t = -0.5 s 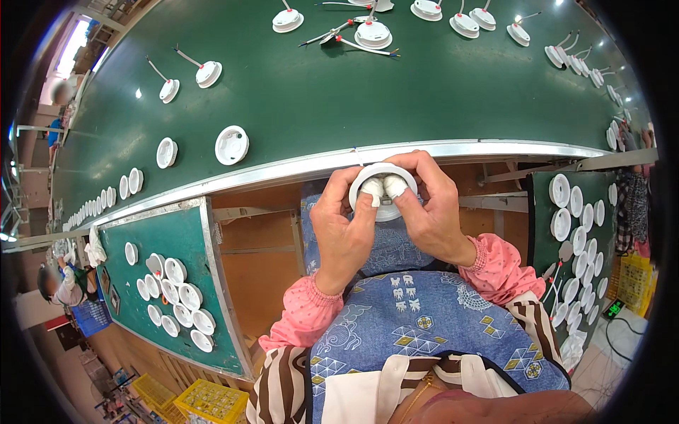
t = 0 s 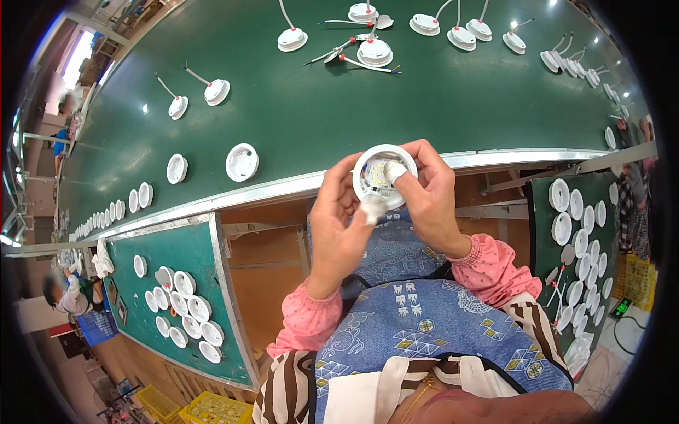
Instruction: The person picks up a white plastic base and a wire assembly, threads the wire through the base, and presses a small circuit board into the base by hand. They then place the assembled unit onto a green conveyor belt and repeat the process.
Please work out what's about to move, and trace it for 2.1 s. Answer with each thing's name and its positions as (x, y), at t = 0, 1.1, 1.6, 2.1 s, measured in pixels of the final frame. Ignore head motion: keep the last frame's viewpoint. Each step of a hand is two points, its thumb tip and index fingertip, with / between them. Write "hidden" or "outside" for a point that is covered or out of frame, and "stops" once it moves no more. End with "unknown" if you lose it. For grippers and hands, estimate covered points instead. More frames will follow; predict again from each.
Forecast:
white round lamp base with circuit board and wire: (384, 176) (394, 191) (398, 172) (380, 170)
left hand: (373, 193)/(363, 157) (365, 191)/(379, 181) (355, 188)/(336, 145) (357, 165)/(380, 182)
right hand: (393, 170)/(390, 159) (387, 171)/(383, 173) (401, 127)/(378, 154) (370, 135)/(365, 152)

